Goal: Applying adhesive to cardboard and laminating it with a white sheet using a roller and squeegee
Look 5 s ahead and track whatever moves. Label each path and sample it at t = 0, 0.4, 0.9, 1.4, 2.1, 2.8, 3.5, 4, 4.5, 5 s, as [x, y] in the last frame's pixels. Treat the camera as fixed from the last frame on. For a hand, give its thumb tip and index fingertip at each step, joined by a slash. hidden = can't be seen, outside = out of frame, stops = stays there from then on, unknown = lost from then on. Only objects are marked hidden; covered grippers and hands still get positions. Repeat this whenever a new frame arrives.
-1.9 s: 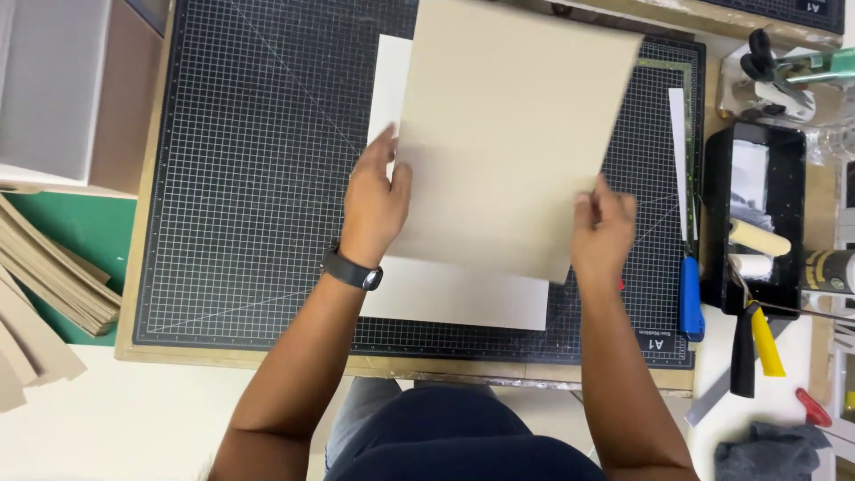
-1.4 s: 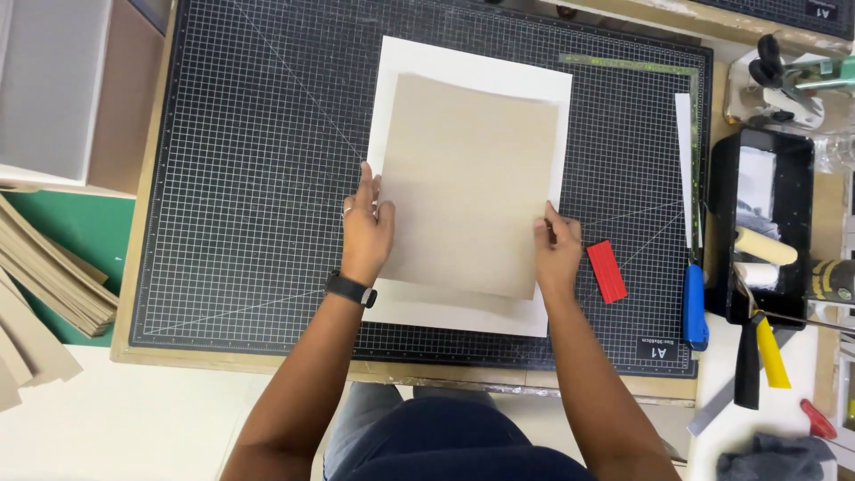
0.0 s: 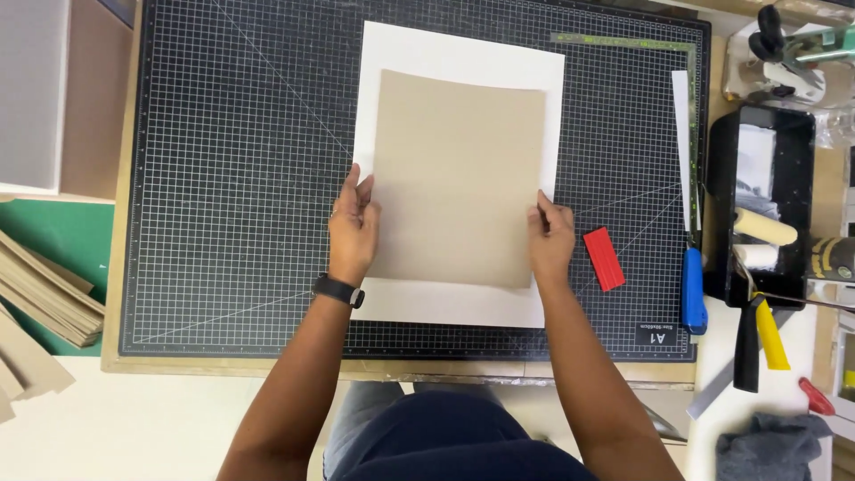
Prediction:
left hand: [371, 205]/[356, 168] [373, 204]/[358, 168] [374, 209]/[362, 171] [379, 214]/[367, 173] [371, 281]/[359, 255] [374, 280]/[367, 260] [377, 277]/[367, 257] [374, 277]/[366, 258] [373, 280]/[369, 262] [456, 154]/[456, 116]
right hand: [534, 213]/[540, 194] [534, 213]/[540, 195] [532, 211]/[539, 194] [530, 213]/[538, 194] [522, 275]/[540, 254] [525, 290]/[533, 280] [525, 289]/[532, 280] [524, 288]/[530, 280] [526, 291]/[540, 278] [492, 162]/[490, 137]

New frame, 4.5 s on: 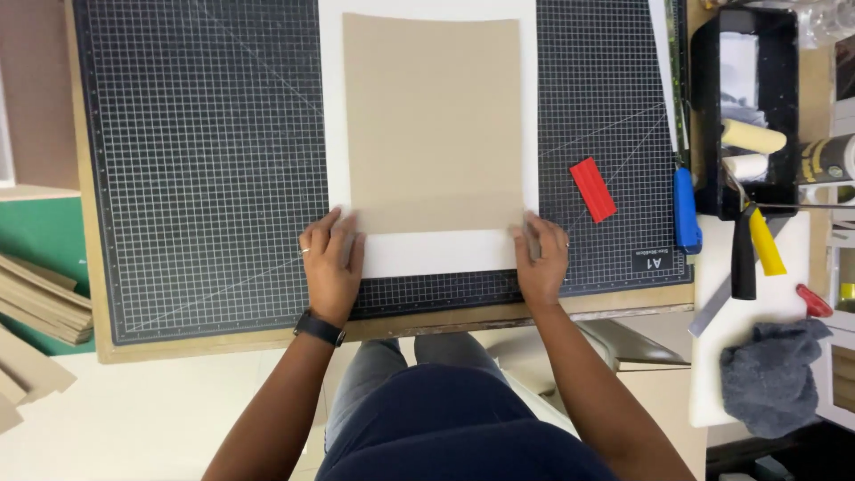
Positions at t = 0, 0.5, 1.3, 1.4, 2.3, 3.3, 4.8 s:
left hand: [359, 236]/[352, 218] [428, 96]/[422, 54] [432, 75]/[407, 26] [430, 80]/[403, 33] [394, 172]/[382, 133] [398, 174]/[384, 130] [410, 132]/[388, 86]
right hand: [516, 229]/[528, 214] [465, 97]/[460, 69] [442, 62]/[481, 18] [442, 62]/[485, 19] [408, 139]/[427, 99] [464, 64]/[500, 11] [455, 197]/[478, 141]

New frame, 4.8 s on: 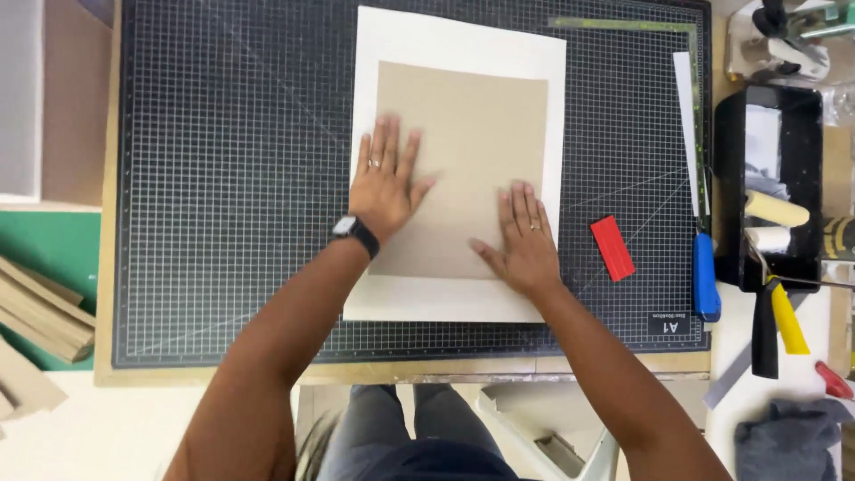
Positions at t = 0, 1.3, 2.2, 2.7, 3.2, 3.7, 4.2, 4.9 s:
large white paper sheet: [456, 171] [494, 193] [455, 181] stops
red plastic squeegee: [612, 249] [612, 249] [610, 241] [523, 237] [533, 70] [503, 204] [515, 211] [375, 265]
left hand: [434, 179]/[416, 132] [508, 237]/[500, 163] [514, 266]/[501, 220] [493, 214]/[477, 173] [485, 208]/[476, 169] [476, 215]/[477, 178] [463, 276]/[463, 235] [393, 345]/[386, 310]
right hand: [473, 246]/[501, 193] [482, 239]/[490, 204] [599, 250]/[626, 236] [531, 252]/[523, 230] [544, 85]/[539, 57] [511, 223]/[506, 203] [521, 229]/[522, 207] [384, 286]/[374, 259]

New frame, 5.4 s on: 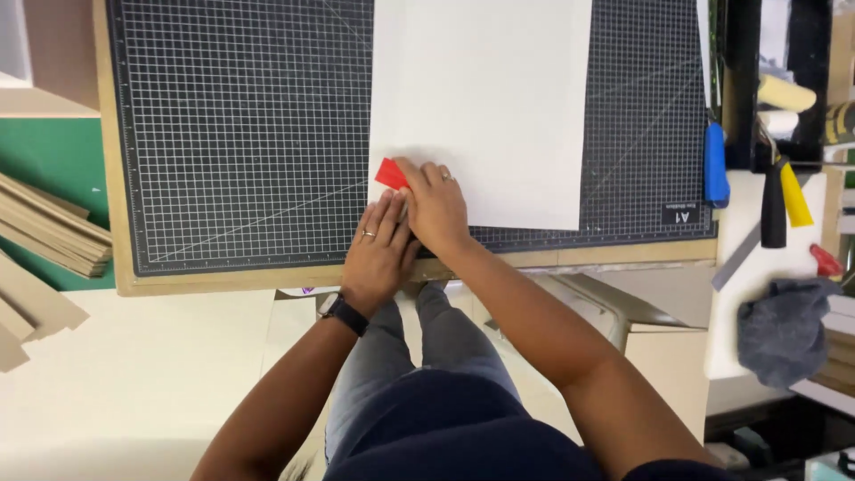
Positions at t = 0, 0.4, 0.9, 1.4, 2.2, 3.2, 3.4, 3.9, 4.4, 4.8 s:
red plastic squeegee: [395, 175] [448, 169] [535, 154] outside [571, 172] [580, 134] [581, 97] [587, 4] [575, 57] outside
left hand: [422, 237]/[417, 207] [397, 205]/[402, 182] [510, 112]/[496, 66] [510, 104]/[503, 54] [510, 110]/[500, 63] [556, 97]/[548, 49] [554, 97]/[547, 50] [553, 94]/[544, 51] [541, 87]/[530, 38] [540, 94]/[533, 49]
right hand: [403, 191]/[396, 161] [457, 180]/[442, 154] [541, 168]/[540, 148] outside [571, 185]/[572, 160] [572, 147]/[603, 124] [571, 111]/[605, 87] [573, 21]/outside [578, 74]/[581, 49] outside

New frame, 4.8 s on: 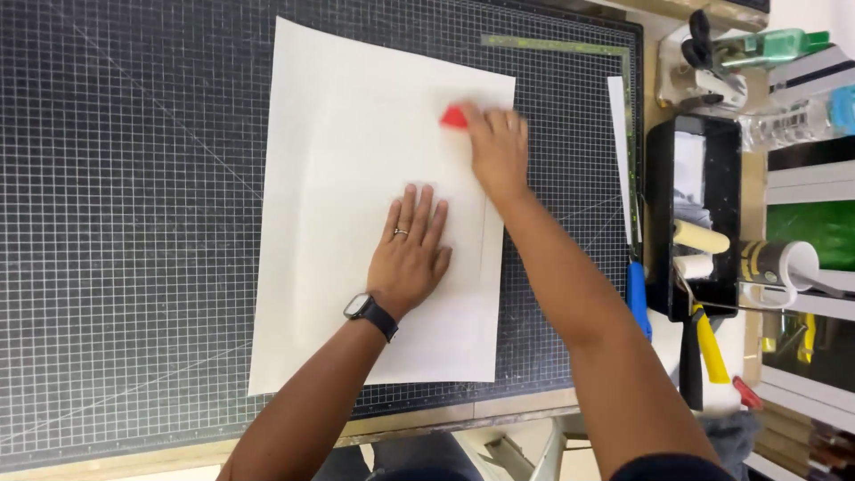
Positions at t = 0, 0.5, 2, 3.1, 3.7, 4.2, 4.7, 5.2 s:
large white paper sheet: [385, 222] [385, 222] [385, 222] [385, 222] [385, 222] [366, 251] [352, 245] [352, 245]
red plastic squeegee: [460, 118] [420, 126] [472, 150] [346, 77] [394, 45] [500, 137] [485, 215] [334, 92]
left hand: [450, 251]/[445, 204] [457, 267]/[465, 220] [423, 186]/[398, 139] [419, 180]/[392, 133] [419, 182]/[396, 131] [398, 249]/[354, 205] [416, 254]/[388, 205] [419, 263]/[411, 216]
right hand: [471, 128]/[465, 108] [430, 133]/[420, 114] [485, 162]/[475, 140] [366, 89]/[344, 57] [373, 70]/[399, 9] [485, 154]/[506, 119] [487, 224]/[482, 195] [337, 93]/[334, 79]

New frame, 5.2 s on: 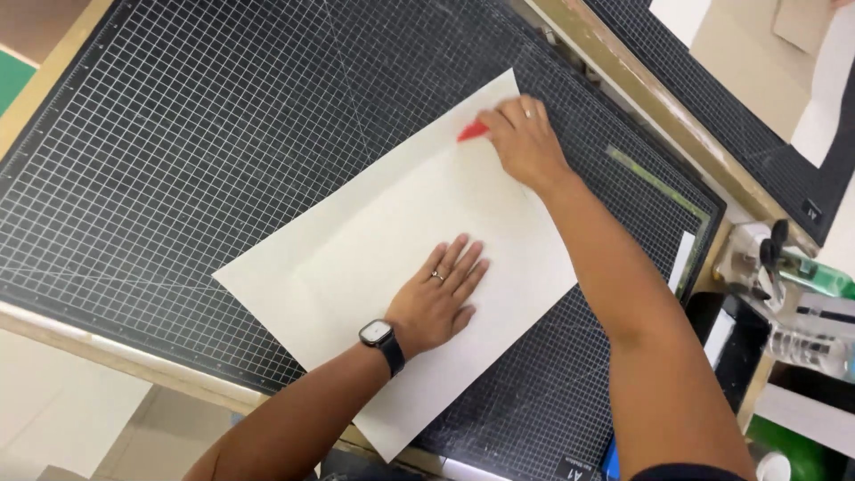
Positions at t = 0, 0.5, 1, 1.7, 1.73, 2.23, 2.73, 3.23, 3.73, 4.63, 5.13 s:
red plastic squeegee: [477, 130] [513, 192] [459, 119] [349, 198] [343, 204] [279, 250] [308, 267] [361, 211] [318, 285] [426, 168] [359, 248]
left hand: [474, 310]/[487, 265] [513, 286]/[518, 236] [479, 287]/[486, 235] [476, 287]/[479, 243] [477, 288]/[477, 246] [476, 276]/[486, 230] [491, 275]/[495, 236] [482, 280]/[485, 248] [483, 278]/[495, 241] [400, 328]/[407, 286] [323, 366]/[330, 328]
right hand: [480, 132]/[482, 119] [521, 188]/[515, 183] [469, 117]/[460, 106] [358, 196]/[350, 183] [355, 205]/[346, 192] [292, 250]/[283, 241] [316, 266]/[294, 248] [371, 226]/[365, 200] [332, 272]/[321, 255] [429, 183]/[431, 145] [365, 270]/[362, 243]

